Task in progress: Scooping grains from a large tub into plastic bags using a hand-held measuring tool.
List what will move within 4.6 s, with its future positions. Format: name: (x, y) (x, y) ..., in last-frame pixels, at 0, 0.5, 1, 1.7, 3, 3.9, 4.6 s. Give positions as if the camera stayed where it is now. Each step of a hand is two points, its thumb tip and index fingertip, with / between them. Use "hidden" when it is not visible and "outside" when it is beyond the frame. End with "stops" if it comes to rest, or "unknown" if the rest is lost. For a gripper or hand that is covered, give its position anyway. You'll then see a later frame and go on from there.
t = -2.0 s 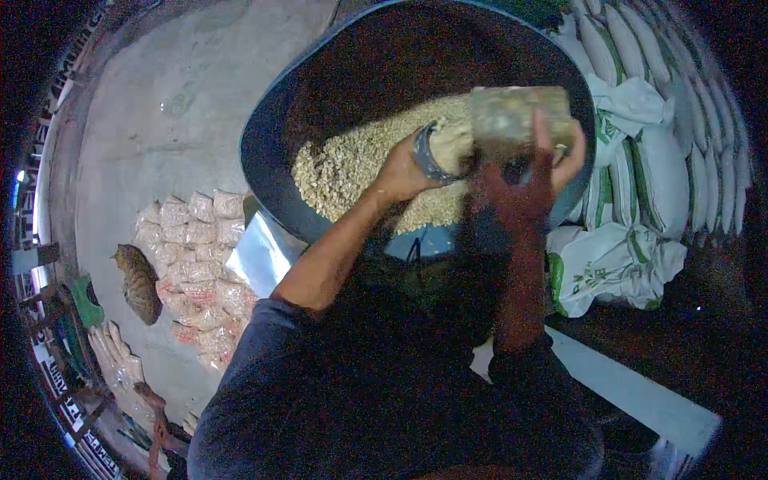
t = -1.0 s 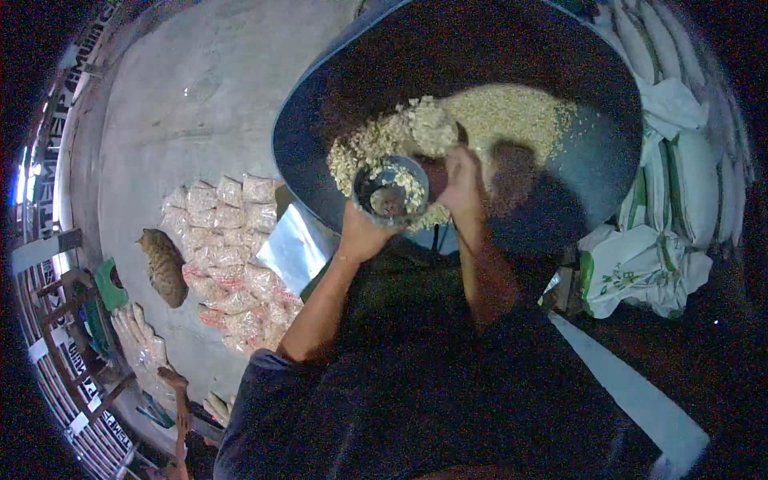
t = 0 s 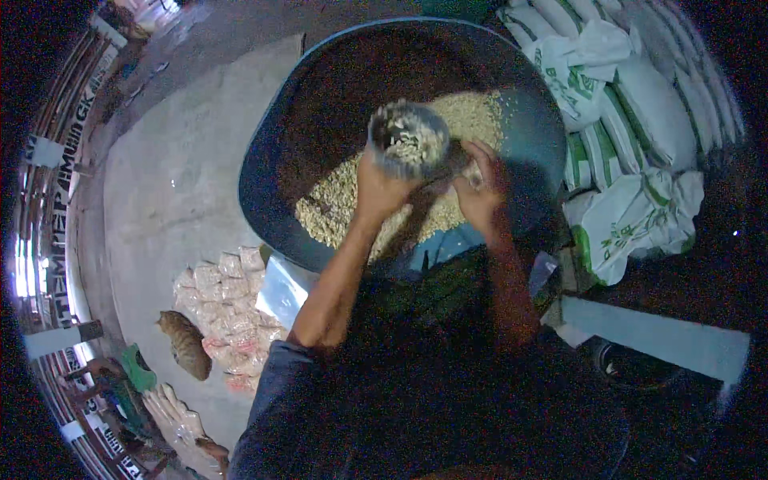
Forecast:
gray plastic funnel: (408, 139) (419, 111) (353, 140) (401, 148) stops
clear plastic bag: (390, 230) (422, 208) (424, 206) (410, 232) (408, 191) (395, 197) (410, 203)
left hand: (427, 170)/(400, 128) (444, 143)/(425, 103) (421, 164)/(386, 139) (402, 206)/(398, 202) (405, 147)/(389, 163) (399, 116)/(392, 112) (413, 130)/(403, 149)
right hand: (461, 173)/(465, 139) (431, 171)/(438, 144) (443, 171)/(439, 170) (416, 197)/(415, 193) (468, 181)/(470, 145) (442, 243)/(394, 185) (427, 248)/(396, 198)

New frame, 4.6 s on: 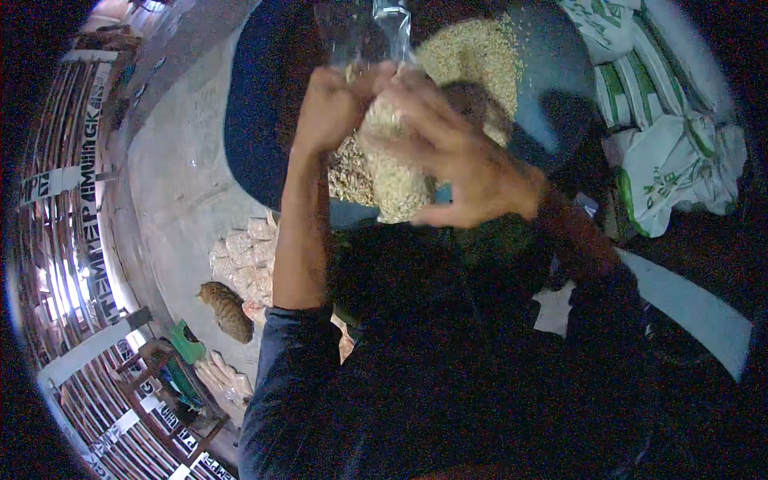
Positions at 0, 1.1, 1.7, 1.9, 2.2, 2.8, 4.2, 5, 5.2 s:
clear plastic bag: (394, 150) (407, 203) (383, 172) (376, 161) (328, 198) (309, 315) hidden hidden hidden
clear plastic bag: hidden hidden hidden hidden hidden hidden (371, 166) (409, 72) (399, 77)
stack of empty plastic bags: (293, 252) (293, 252) (293, 252) (293, 252) (293, 252) (293, 252) (315, 247) (289, 253) (293, 252)
left hand: (385, 65)/(381, 89) (386, 154)/(393, 169) (405, 195)/(388, 149) (396, 170)/(390, 143) (289, 196)/(296, 181) (278, 318)/(285, 319) (290, 263)/(298, 261) (273, 277)/(280, 276) (277, 269)/(288, 276)
right hand: (424, 199)/(364, 149) (409, 153)/(409, 159) (404, 162)/(404, 156) (391, 149)/(391, 146) (445, 132)/(424, 112) (454, 155)/(437, 139) (389, 121)/(381, 108) (431, 67)/(426, 64) (422, 65)/(416, 67)

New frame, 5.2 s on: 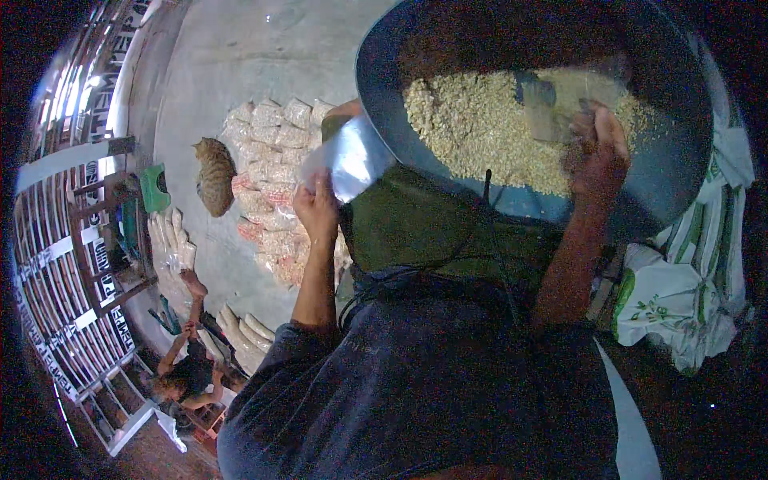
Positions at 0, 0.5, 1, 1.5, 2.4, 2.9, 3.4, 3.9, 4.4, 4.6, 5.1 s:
gray plastic funnel: (534, 90) (534, 90) (541, 92) (536, 103) (556, 158) (541, 164) (575, 168) (574, 171) (569, 165) (554, 134) (430, 106)
clear plastic bag: (576, 96) (502, 113) (442, 110) (479, 126) (513, 137) (508, 154) (550, 137) (551, 141) (550, 155) (530, 153) (476, 151)
left hand: (323, 167)/(329, 180) (475, 155)/(468, 116) (432, 120)/(433, 115) (503, 130)/(497, 131) (528, 136)/(528, 134) (513, 152)/(507, 139) (553, 151)/(540, 150) (551, 154)/(548, 155) (556, 164)/(554, 149) (557, 154)/(556, 126) (471, 144)/(455, 98)
right hand: (605, 109)/(591, 101) (566, 111)/(546, 108) (542, 90)/(544, 74) (533, 127)/(548, 117) (569, 182)/(601, 154) (534, 177)/(581, 155) (600, 183)/(587, 159) (588, 182)/(585, 160) (565, 177)/(602, 155) (558, 155)/(577, 131) (536, 124)/(566, 104)

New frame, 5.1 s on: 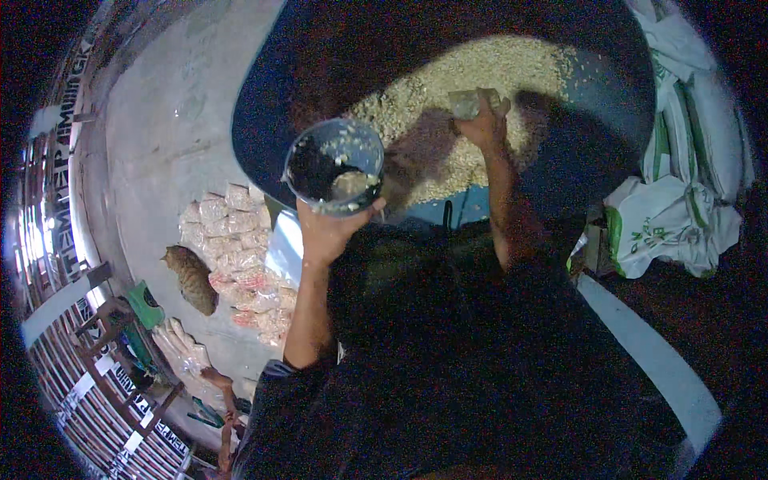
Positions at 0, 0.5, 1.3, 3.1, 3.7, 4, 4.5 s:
gray plastic funnel: (335, 167) (323, 207) (415, 137) (412, 138) (455, 118) (453, 79) (477, 23)
translucent measuring cup: (473, 103) (488, 137) (482, 118) (453, 83) hidden hidden hidden
clear plastic bag: (390, 204) (375, 229) (400, 205) hidden hidden (424, 200) (445, 166)
left hand: (382, 199)/(347, 159) (360, 242)/(327, 210) (416, 172)/(403, 140) (420, 171)/(399, 129) (481, 159)/(447, 93) (484, 123)/(459, 69) (546, 109)/(519, 27)
right hand: (456, 119)/(480, 84) (457, 139)/(471, 116) (488, 150)/(484, 125) (461, 112)/(466, 84) (527, 122)/(553, 88) (516, 135)/(528, 106) (479, 106)/(495, 105)

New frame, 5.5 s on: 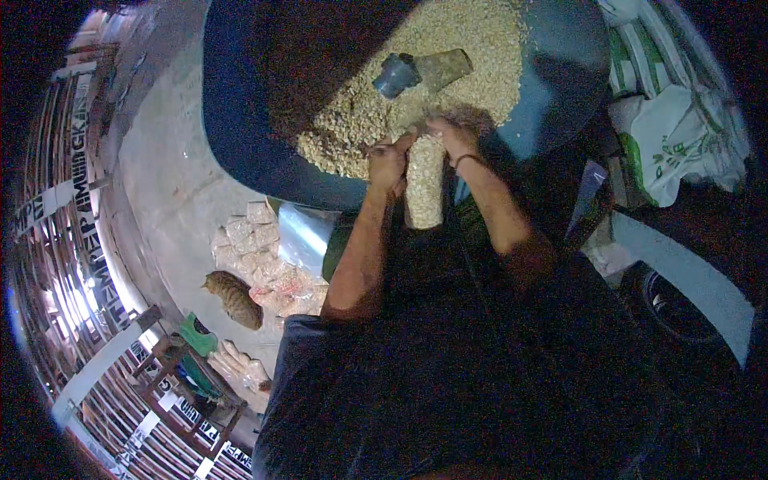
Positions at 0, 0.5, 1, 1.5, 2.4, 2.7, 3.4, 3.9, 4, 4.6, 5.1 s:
clear plastic bag: (424, 174) (416, 111) (414, 85) (499, 140) (552, 151) (558, 149) (572, 116) (490, 98) (414, 116) (296, 275) hidden
left hand: (407, 127)/(407, 133) (419, 103)/(412, 108) (404, 2)/(404, 4) (497, 57)/(505, 35) (559, 104)/(552, 107) (572, 118)/(566, 109) (598, 117)/(580, 106) (476, 122)/(473, 98) (396, 160)/(399, 135) (233, 285)/(233, 286) (281, 252)/(292, 238)
right hand: (430, 118)/(431, 117) (464, 65)/(452, 75) (494, 148)/(468, 55) (547, 172)/(518, 94) (567, 174)/(566, 138) (576, 125)/(570, 115) (621, 65)/(591, 53) (497, 79)/(479, 51) (486, 54)/(456, 23) (420, 23)/(411, 10) (318, 186)/(305, 179)

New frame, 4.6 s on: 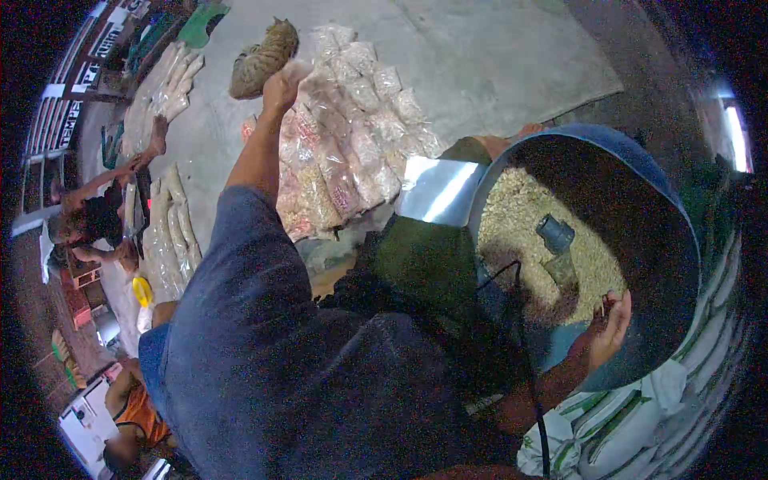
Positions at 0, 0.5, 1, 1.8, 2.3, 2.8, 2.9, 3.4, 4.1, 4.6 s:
gray plastic funnel: (554, 234) (554, 234) (554, 234) (554, 234) (554, 234) (546, 233) (556, 233) (588, 268) (583, 297) (580, 286)
clear plastic bag: hidden hidden (459, 187) (600, 271) (561, 240) (545, 214) (541, 207) (531, 233) (552, 274) hidden
stack of empty plastic bags: (440, 191) (431, 186) (428, 190) (459, 200) stops
left hand: (300, 73)/(295, 72) (411, 169)/(416, 169) (420, 176)/(421, 173) (547, 223)/(558, 203) (568, 235)/(568, 228) (528, 200)/(526, 198) (530, 210)/(526, 208) (547, 192)/(539, 187) (576, 271)/(579, 268) (559, 283)/(597, 266)
right hand: (622, 304)/(625, 289) (493, 211)/(496, 193) (485, 182)/(481, 180) (638, 301)/(641, 286) (568, 266)/(570, 256) (543, 239)/(547, 235) (545, 244)/(556, 242) (570, 284)/(579, 282) (579, 317)/(599, 302) (567, 292)/(608, 292)

